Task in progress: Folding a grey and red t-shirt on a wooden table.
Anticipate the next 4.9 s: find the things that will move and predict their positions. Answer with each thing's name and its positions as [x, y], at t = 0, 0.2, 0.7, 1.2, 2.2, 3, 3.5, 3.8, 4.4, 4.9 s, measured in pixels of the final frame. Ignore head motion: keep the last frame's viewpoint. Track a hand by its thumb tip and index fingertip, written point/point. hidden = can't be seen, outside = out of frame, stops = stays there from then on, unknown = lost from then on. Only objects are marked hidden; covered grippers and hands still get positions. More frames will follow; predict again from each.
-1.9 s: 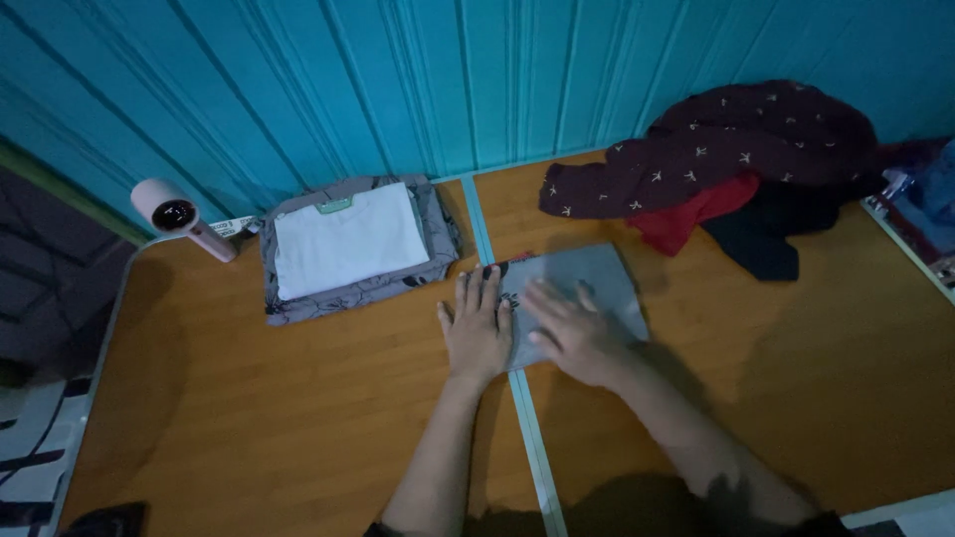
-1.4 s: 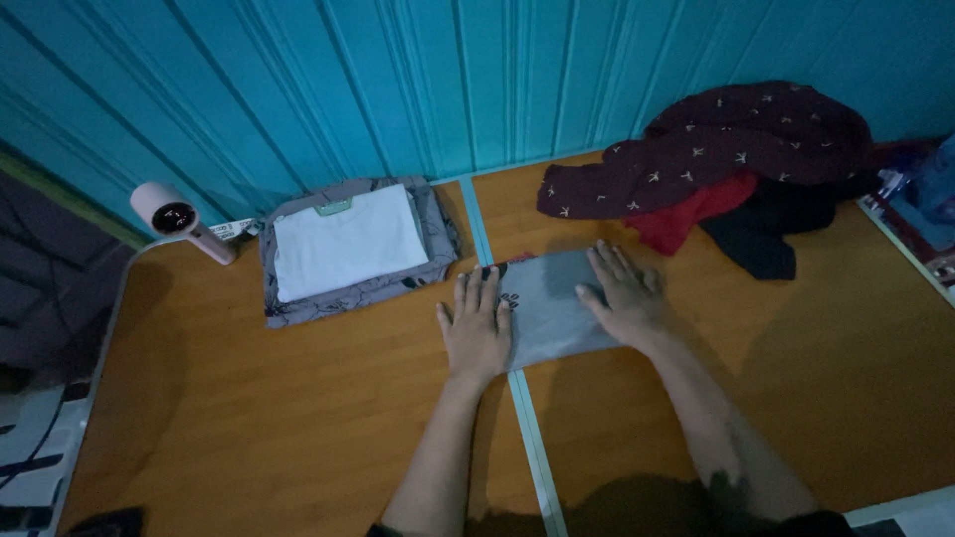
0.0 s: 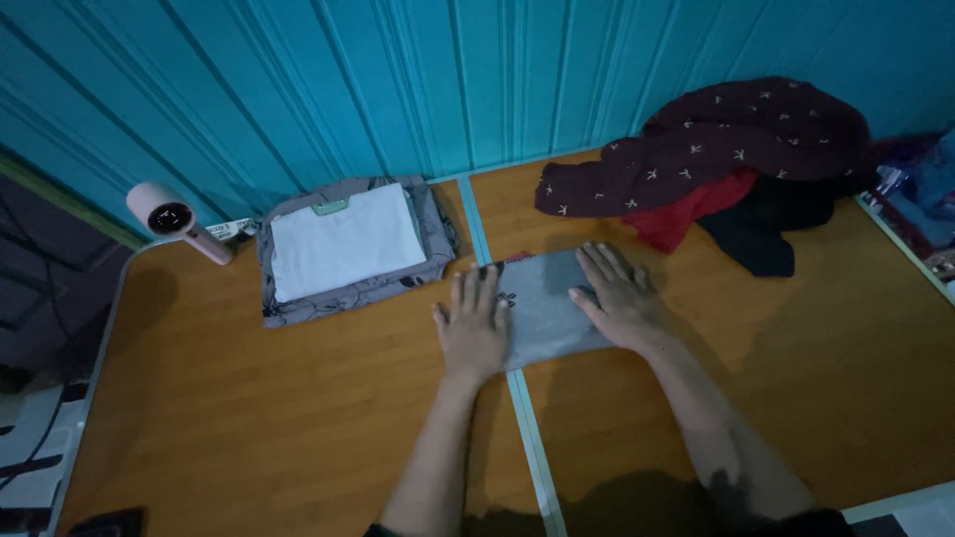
right hand: [573, 292]/[584, 252] [567, 296]/[576, 252] [567, 295]/[577, 249] [530, 329]/[520, 290] [573, 292]/[582, 252] [573, 288]/[583, 246] [532, 327]/[527, 287] [570, 294]/[582, 250] [549, 311]/[551, 265] [535, 326]/[535, 285]

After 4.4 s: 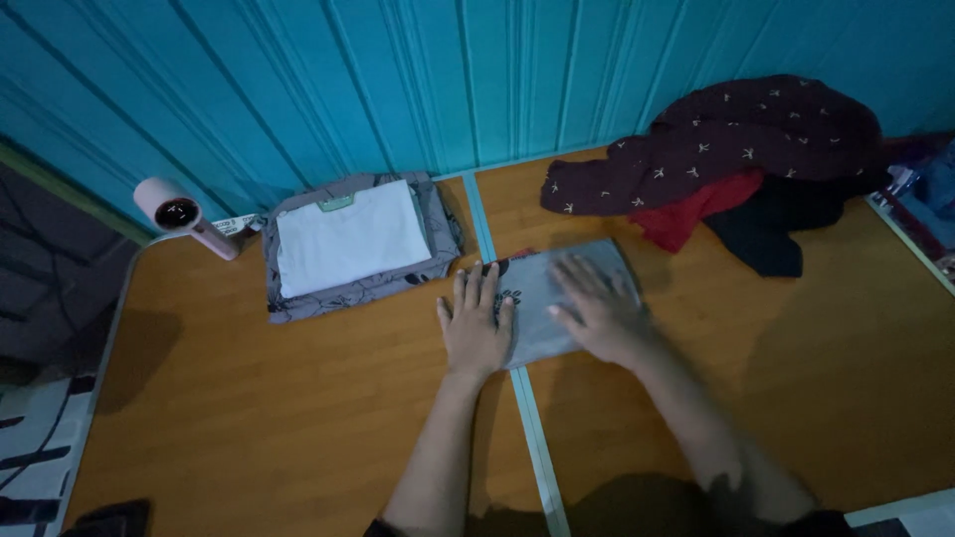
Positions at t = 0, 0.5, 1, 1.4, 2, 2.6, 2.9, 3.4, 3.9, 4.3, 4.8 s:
right hand: [552, 308]/[555, 263] [538, 324]/[539, 282] [581, 290]/[591, 251] [535, 327]/[530, 286] [540, 323]/[539, 280] [575, 299]/[586, 257] [534, 334]/[528, 292] [577, 295]/[585, 254] [567, 301]/[574, 251] [553, 310]/[557, 264] [573, 293]/[587, 246]

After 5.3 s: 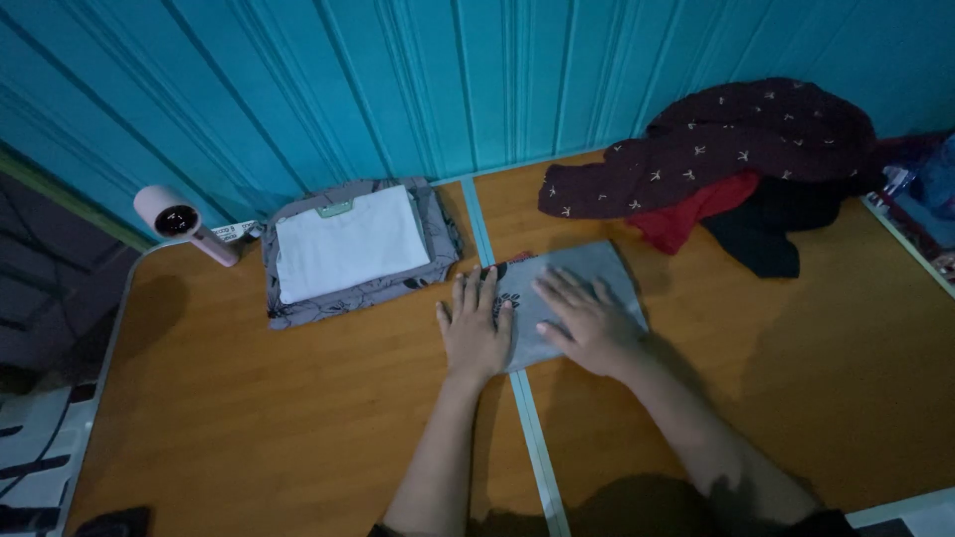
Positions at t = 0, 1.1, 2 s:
right hand: [539, 325]/[540, 278] [573, 297]/[587, 252] [574, 301]/[590, 256]

